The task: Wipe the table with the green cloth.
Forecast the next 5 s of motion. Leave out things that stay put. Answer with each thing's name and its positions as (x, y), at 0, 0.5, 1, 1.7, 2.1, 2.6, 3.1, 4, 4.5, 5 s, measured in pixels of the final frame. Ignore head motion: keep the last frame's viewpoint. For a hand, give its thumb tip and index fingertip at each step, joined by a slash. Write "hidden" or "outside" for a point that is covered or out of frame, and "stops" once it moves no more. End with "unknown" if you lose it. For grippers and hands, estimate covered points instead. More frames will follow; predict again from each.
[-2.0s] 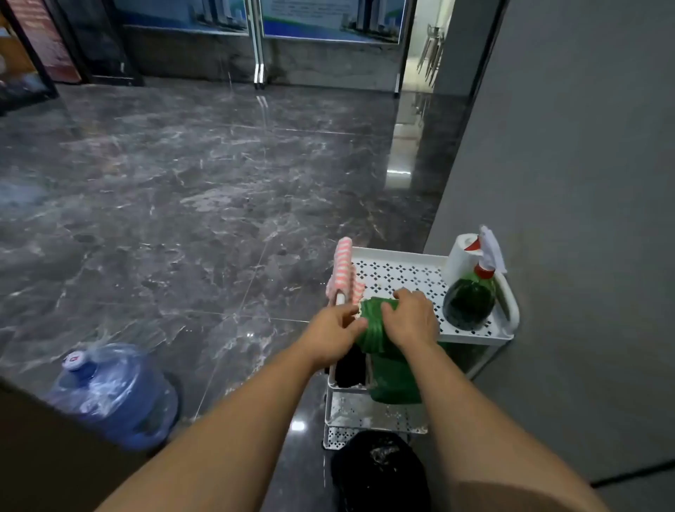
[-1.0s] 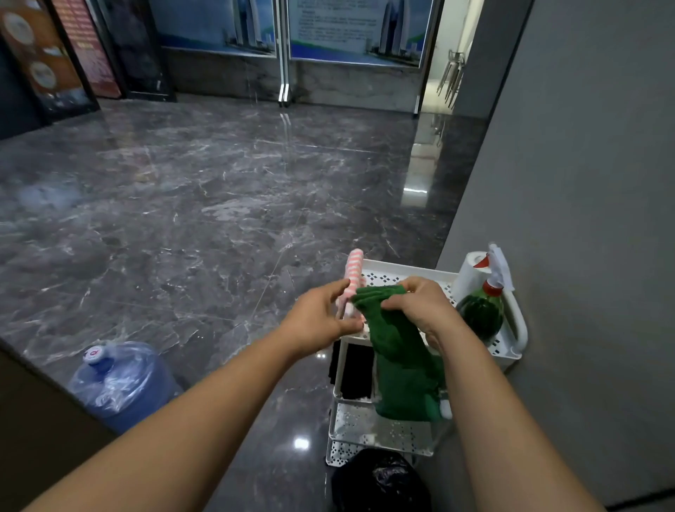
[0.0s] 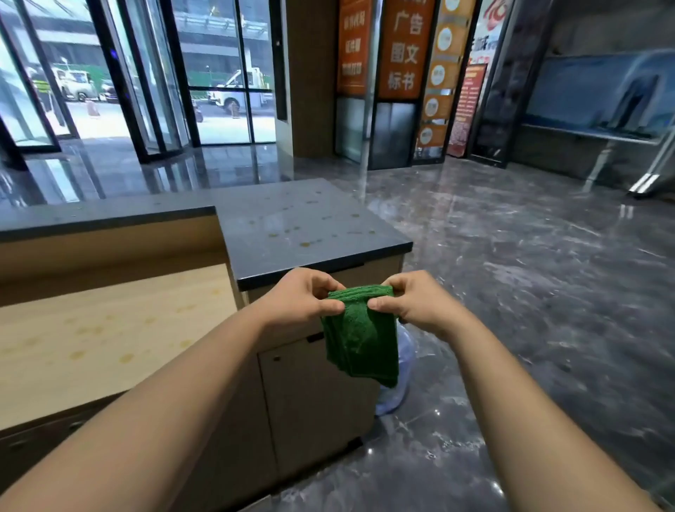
green cloth: (362, 336) (167, 365) (128, 374) (157, 337) (154, 335) (123, 342) (200, 321) (202, 327) (136, 342) (201, 322)
left hand: (343, 309)/(347, 300) (135, 349)/(141, 344) (104, 367)/(106, 357) (141, 319)/(142, 307) (108, 366)/(101, 320) (104, 373)/(91, 314) (107, 373)/(103, 313) (107, 373)/(123, 331) (106, 372)/(115, 317) (105, 367)/(102, 315)
right hand: (369, 306)/(375, 304) (169, 338)/(178, 337) (136, 353)/(147, 351) (163, 309)/(172, 302) (131, 333)/(158, 313) (103, 345)/(111, 321) (188, 319)/(198, 301) (186, 324)/(205, 306) (128, 343)/(138, 321) (186, 317)/(205, 300)

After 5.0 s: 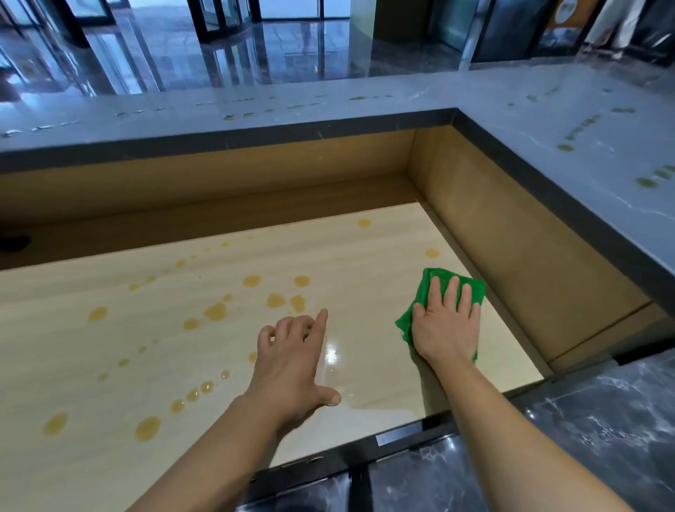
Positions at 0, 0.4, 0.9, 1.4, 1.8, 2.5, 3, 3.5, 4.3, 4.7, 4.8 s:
green cloth: (443, 310) (318, 290) (427, 259) (344, 266) (413, 244) (330, 242) (396, 213) (296, 223) (304, 220) (363, 219) (392, 219)
left hand: (345, 384)/(322, 295) (324, 344)/(274, 265) (339, 307)/(294, 244) (320, 291)/(280, 232) (318, 288)/(282, 242) (317, 291)/(293, 245) (317, 271)/(290, 252) (316, 271)/(290, 250) (315, 265)/(287, 226) stops
right hand: (421, 301)/(439, 274) (300, 292)/(296, 260) (413, 254)/(418, 229) (329, 266)/(327, 237) (400, 239)/(408, 214) (327, 240)/(318, 216) (382, 206)/(390, 197) (292, 222)/(285, 205) (289, 220)/(288, 203) (358, 216)/(356, 198) (382, 215)/(384, 198)

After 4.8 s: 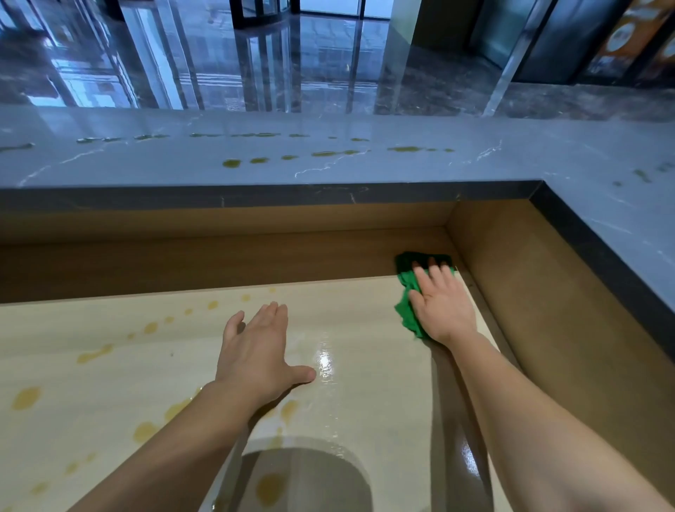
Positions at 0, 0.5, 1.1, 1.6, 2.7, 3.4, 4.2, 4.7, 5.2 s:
green cloth: (425, 292) (295, 333) (426, 355) (283, 309) (282, 334) (339, 383) (216, 428) (302, 452) outside
left hand: (323, 361)/(287, 298) (273, 389)/(226, 361) (236, 424)/(190, 359) (176, 403)/(147, 321) (110, 488)/(107, 349) (113, 485)/(91, 357) outside/(84, 426) outside outside
right hand: (413, 287)/(417, 262) (279, 333)/(283, 294) (412, 349)/(417, 311) (258, 298)/(278, 270) (251, 323)/(276, 293) (321, 378)/(333, 337) (196, 431)/(202, 377) (259, 444)/(287, 392) outside/(213, 451)

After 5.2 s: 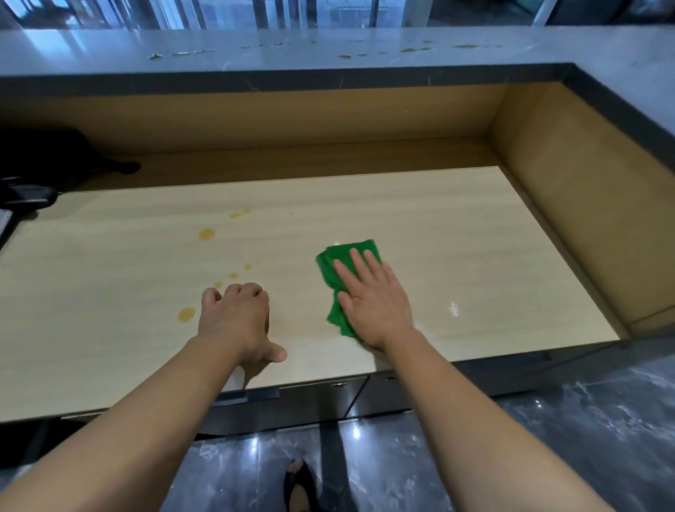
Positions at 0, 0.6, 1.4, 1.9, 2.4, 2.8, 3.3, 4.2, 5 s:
green cloth: (351, 286) (359, 299) (415, 294) (203, 311) (328, 269) (230, 279) (250, 267) (181, 220) (193, 189)
left hand: (289, 344)/(267, 303) (289, 348)/(265, 310) (246, 351)/(221, 283) (131, 348)/(134, 286) (130, 334)/(148, 281) (127, 326)/(144, 278) (141, 306)/(133, 303) (163, 269)/(124, 218) (197, 250)/(178, 222)
right hand: (340, 288)/(338, 254) (336, 291)/(353, 259) (397, 286)/(413, 257) (170, 309)/(186, 272) (311, 269)/(315, 242) (207, 276)/(221, 239) (241, 264)/(244, 234) (170, 226)/(160, 206) (175, 189)/(172, 168)

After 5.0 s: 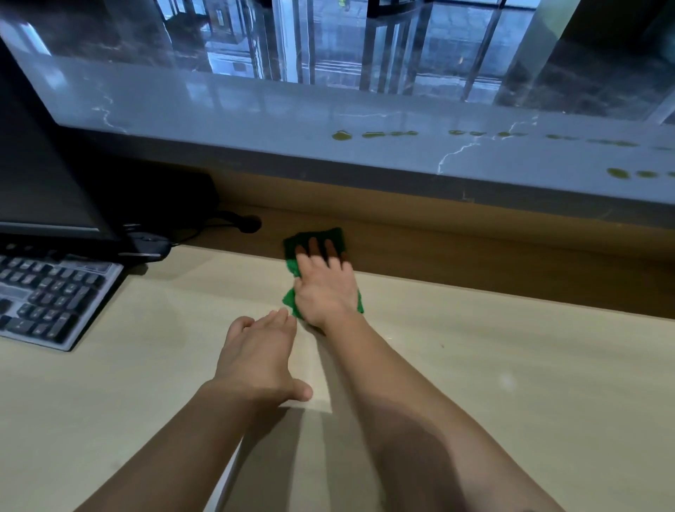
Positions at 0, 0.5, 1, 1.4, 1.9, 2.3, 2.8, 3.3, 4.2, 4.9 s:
green cloth: (319, 274) (440, 268) (395, 271) (312, 320) (526, 390) (302, 431) outside outside outside (415, 392)
left hand: (318, 378)/(300, 328) (319, 379)/(299, 333) (320, 376)/(294, 301) (312, 404)/(278, 326) (299, 464)/(274, 425) outside/(204, 457) outside outside (477, 501)/(488, 452) (409, 500)/(404, 428)
right hand: (300, 273)/(300, 242) (434, 269)/(438, 239) (372, 270)/(387, 236) (299, 327)/(294, 290) (503, 383)/(520, 346) (261, 439)/(282, 382) outside/(409, 473) outside/(522, 491) outside (407, 416)/(396, 361)

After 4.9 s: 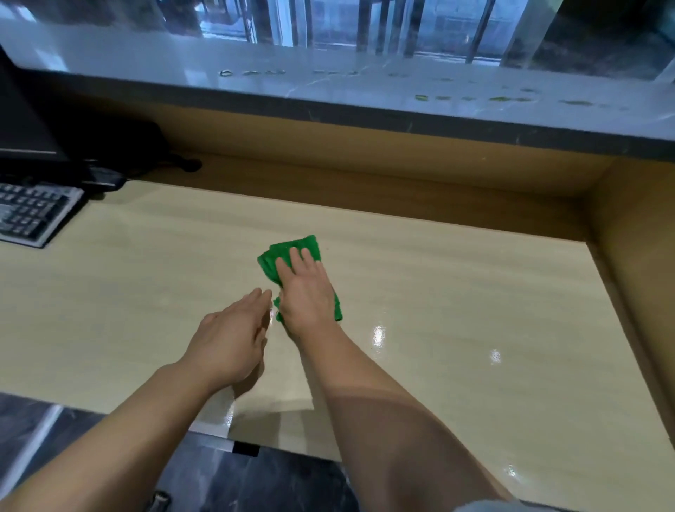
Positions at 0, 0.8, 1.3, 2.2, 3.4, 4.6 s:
green cloth: (296, 276) (439, 344) (436, 228) (216, 84) (193, 68) (209, 58)
left hand: (261, 321)/(270, 284) (355, 296)/(359, 249) (282, 219)/(289, 179) (85, 114)/(85, 79) (66, 87)/(86, 42) (94, 102)/(101, 67)
right hand: (288, 290)/(284, 253) (447, 327)/(436, 320) (442, 186)/(429, 186) (200, 86)/(202, 68) (191, 59)/(182, 46) (201, 57)/(199, 40)

